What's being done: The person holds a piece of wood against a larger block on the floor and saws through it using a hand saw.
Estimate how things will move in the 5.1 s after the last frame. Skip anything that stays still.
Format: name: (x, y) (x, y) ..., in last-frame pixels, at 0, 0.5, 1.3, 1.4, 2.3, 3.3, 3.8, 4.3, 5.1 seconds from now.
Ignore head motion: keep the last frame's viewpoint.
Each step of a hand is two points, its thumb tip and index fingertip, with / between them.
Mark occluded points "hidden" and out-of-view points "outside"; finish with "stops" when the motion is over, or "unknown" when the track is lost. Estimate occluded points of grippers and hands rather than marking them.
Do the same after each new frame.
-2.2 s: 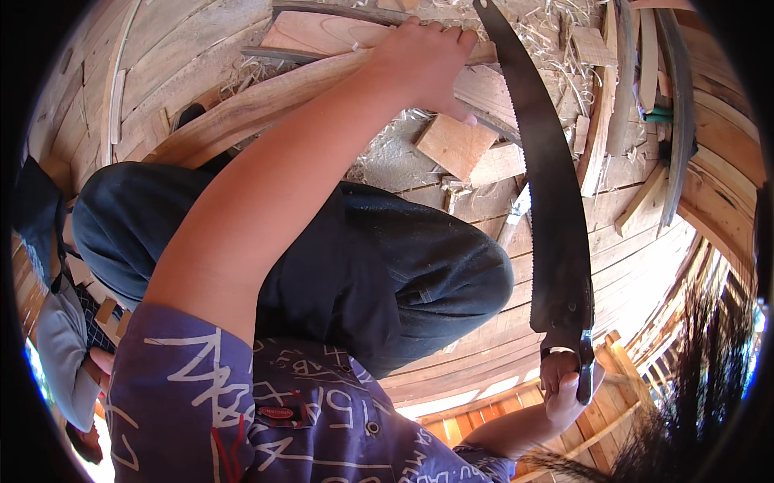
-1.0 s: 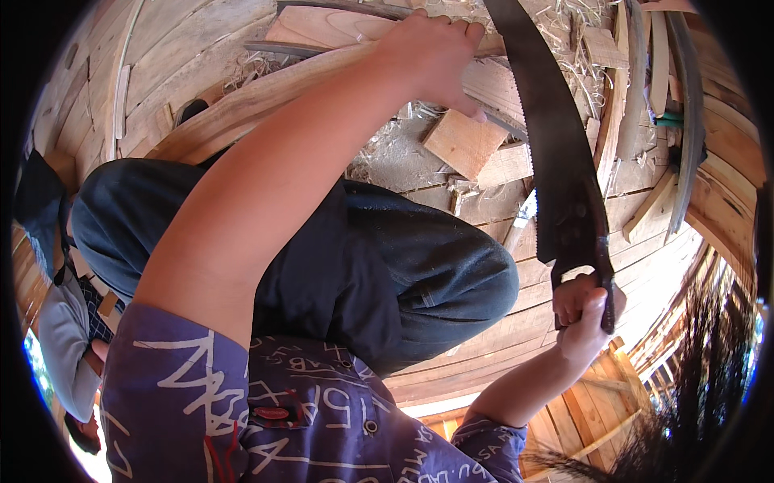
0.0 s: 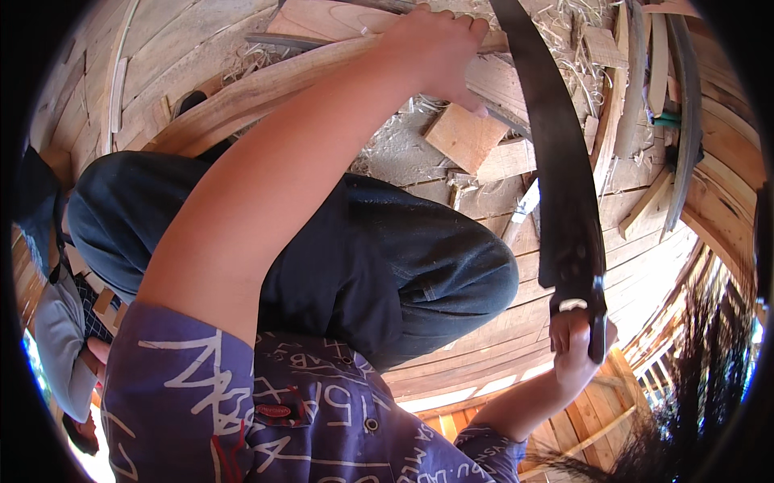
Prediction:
black hand saw: (565, 175) (564, 137) (561, 141) (568, 167) (566, 201) (563, 140) (566, 172) (569, 196) (565, 168)
right hand: (581, 327)/(571, 333) (603, 275)/(582, 294) (589, 292)/(573, 305) (588, 333)/(576, 340) (577, 367)/(567, 367) (594, 271)/(579, 289) (592, 327)/(580, 331) (581, 378)/(573, 367) (582, 328)/(572, 333)

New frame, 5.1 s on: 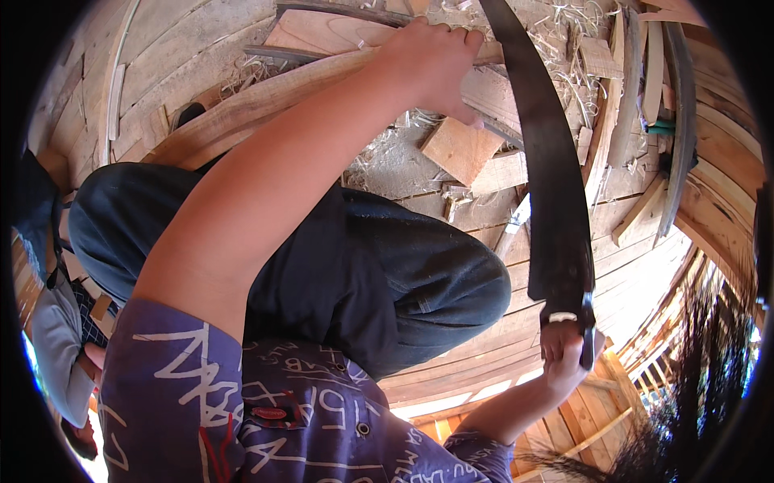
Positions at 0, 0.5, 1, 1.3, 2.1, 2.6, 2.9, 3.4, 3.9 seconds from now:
black hand saw: (556, 181) (561, 206) (546, 120) (550, 188) (551, 169) (560, 190) (547, 165) (553, 207) (543, 159)
right hand: (572, 335)/(563, 339) (576, 368)/(555, 366) (576, 246)/(562, 274) (573, 354)/(557, 358) (567, 328)/(557, 342) (571, 344)/(560, 354) (567, 296)/(551, 314) (566, 376)/(548, 374) (558, 279)/(550, 298)

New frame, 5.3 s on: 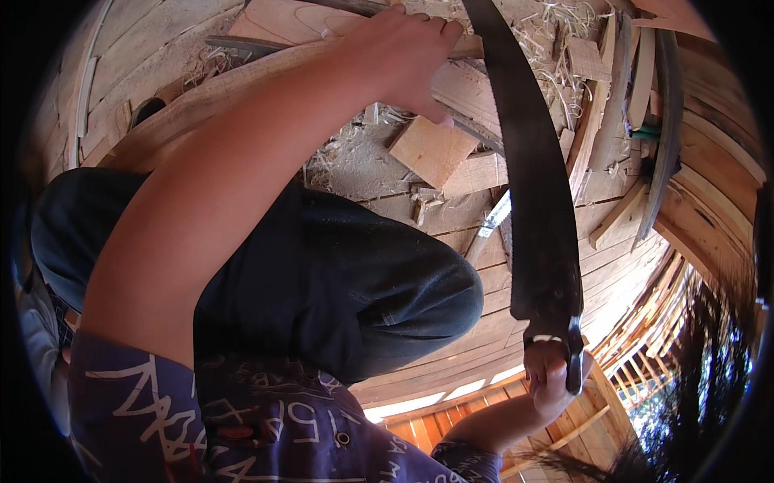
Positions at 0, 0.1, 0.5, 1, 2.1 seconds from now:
black hand saw: (541, 193) (541, 213) (523, 129) (543, 202) (513, 152)
left hand: (432, 108)/(437, 34) (434, 109)/(437, 32) (436, 114)/(444, 41) (440, 110)/(444, 34) (428, 105)/(463, 31)
right hand: (557, 363)/(536, 361) (556, 397)/(534, 388) (557, 261)/(537, 282) (567, 379)/(545, 379) (505, 243)/(498, 273)

